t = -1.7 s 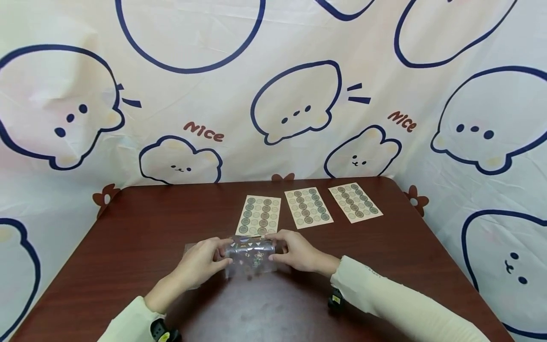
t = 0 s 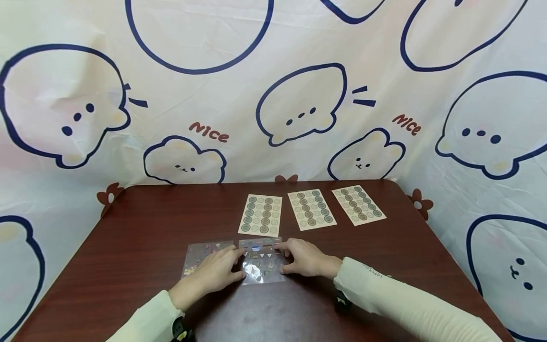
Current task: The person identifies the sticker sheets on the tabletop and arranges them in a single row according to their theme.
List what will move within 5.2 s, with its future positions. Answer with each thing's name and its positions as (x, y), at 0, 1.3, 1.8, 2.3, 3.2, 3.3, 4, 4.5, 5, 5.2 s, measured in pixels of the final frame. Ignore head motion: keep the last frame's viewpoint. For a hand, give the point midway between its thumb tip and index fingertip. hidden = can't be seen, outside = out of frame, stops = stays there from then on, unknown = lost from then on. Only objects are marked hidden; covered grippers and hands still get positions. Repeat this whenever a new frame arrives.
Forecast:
left hand: (239, 263) (239, 253) (234, 241) (230, 227) (235, 215) (236, 214) (239, 214) stops
right hand: (271, 259) (273, 245) (275, 235) (277, 228) (270, 217) stops

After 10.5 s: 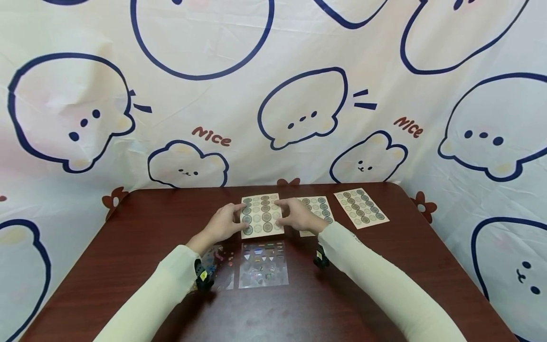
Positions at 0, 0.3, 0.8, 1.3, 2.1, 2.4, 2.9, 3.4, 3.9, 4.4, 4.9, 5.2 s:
beige sheet of round stickers: (262, 215) (262, 217) (264, 219) (267, 220) (274, 227) (279, 231) (282, 238) (288, 242) (295, 249) (301, 259) (308, 263) (312, 266)
left hand: (242, 214) (243, 215) (245, 217) (248, 219) (255, 225) (258, 230) (263, 236) (268, 241) (275, 248) (279, 257) (287, 262) (291, 265)
right hand: (270, 212) (270, 213) (272, 214) (275, 217) (284, 223) (287, 227) (292, 236) (298, 241) (305, 246) (310, 255) (317, 259) (322, 262)

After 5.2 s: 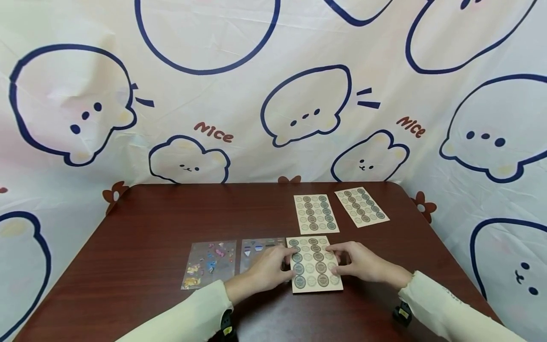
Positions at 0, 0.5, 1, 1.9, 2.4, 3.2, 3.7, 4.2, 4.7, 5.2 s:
left hand: (292, 262) (294, 264) (292, 267) (292, 270) (291, 272) (292, 270) (294, 267) (290, 252) (286, 246) (284, 236)
right hand: (322, 260) (323, 261) (321, 262) (322, 263) (321, 263) (322, 264) (323, 262) (322, 244) (322, 237) (323, 227)

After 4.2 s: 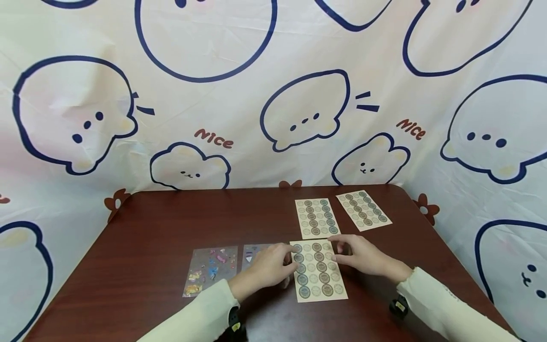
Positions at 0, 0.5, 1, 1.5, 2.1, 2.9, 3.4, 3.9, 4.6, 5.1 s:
left hand: (292, 257) (288, 251) (286, 241) (285, 234) (287, 225) (295, 218) (299, 222) stops
right hand: (324, 249) (324, 241) (325, 231) (327, 224) (328, 220) (325, 217) stops

